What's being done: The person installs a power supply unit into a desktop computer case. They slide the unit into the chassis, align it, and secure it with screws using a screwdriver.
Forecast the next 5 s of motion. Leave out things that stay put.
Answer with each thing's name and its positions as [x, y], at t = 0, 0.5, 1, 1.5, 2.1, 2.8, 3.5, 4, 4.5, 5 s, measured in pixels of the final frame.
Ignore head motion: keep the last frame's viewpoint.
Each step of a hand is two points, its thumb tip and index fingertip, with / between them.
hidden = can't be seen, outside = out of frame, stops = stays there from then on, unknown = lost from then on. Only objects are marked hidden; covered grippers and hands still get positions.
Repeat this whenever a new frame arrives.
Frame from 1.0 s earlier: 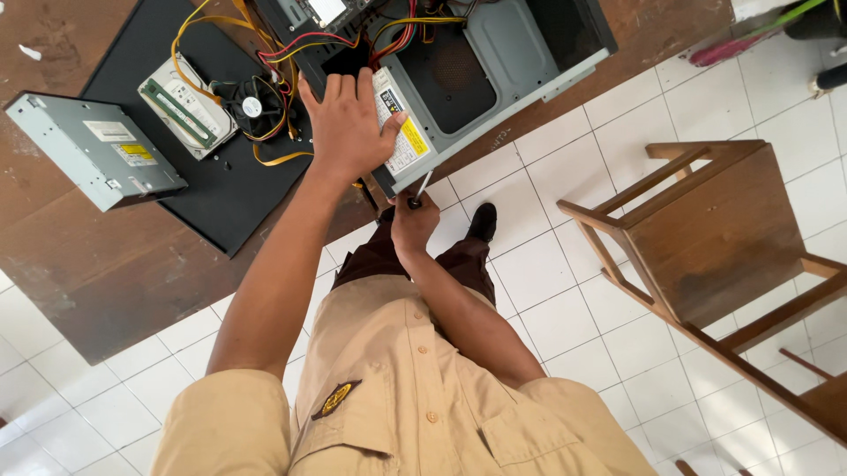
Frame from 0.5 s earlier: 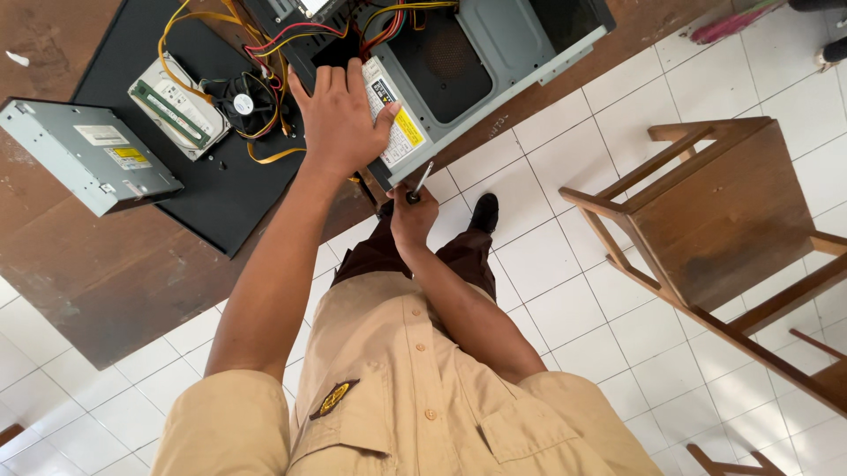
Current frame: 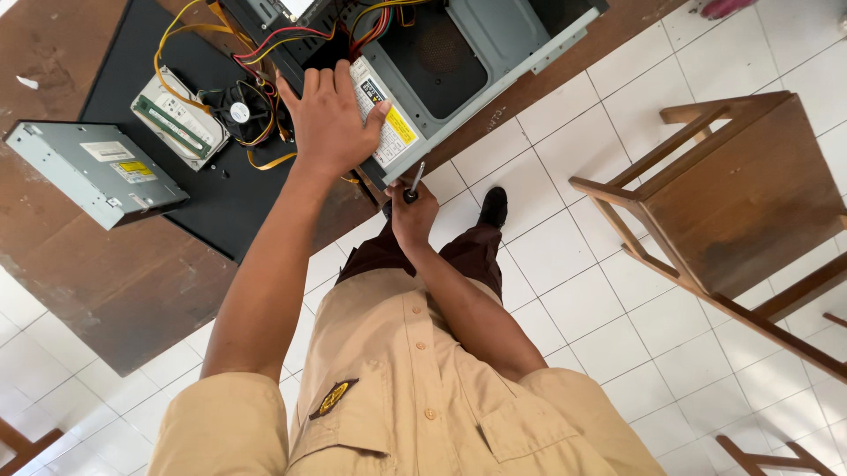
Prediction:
green-handled screwdriver: [412, 192] [428, 202] [464, 245] [478, 259] [489, 250] [459, 221] [433, 201] [430, 198] stops
small metal screw: hidden hidden [432, 243] [435, 227] [443, 228] [419, 199] hidden hidden hidden hidden
left hand: [388, 99]/[344, 65] [384, 99]/[347, 55] [428, 247]/[434, 240] [430, 229]/[438, 226] [435, 226]/[439, 226] [413, 198]/[416, 198] [399, 176]/[402, 175] stops
right hand: [398, 183]/[392, 183] [412, 193]/[405, 193] [432, 246]/[428, 243] [478, 273]/[468, 258] [488, 258]/[477, 240] [459, 220]/[462, 217] [431, 197]/[437, 200] stops

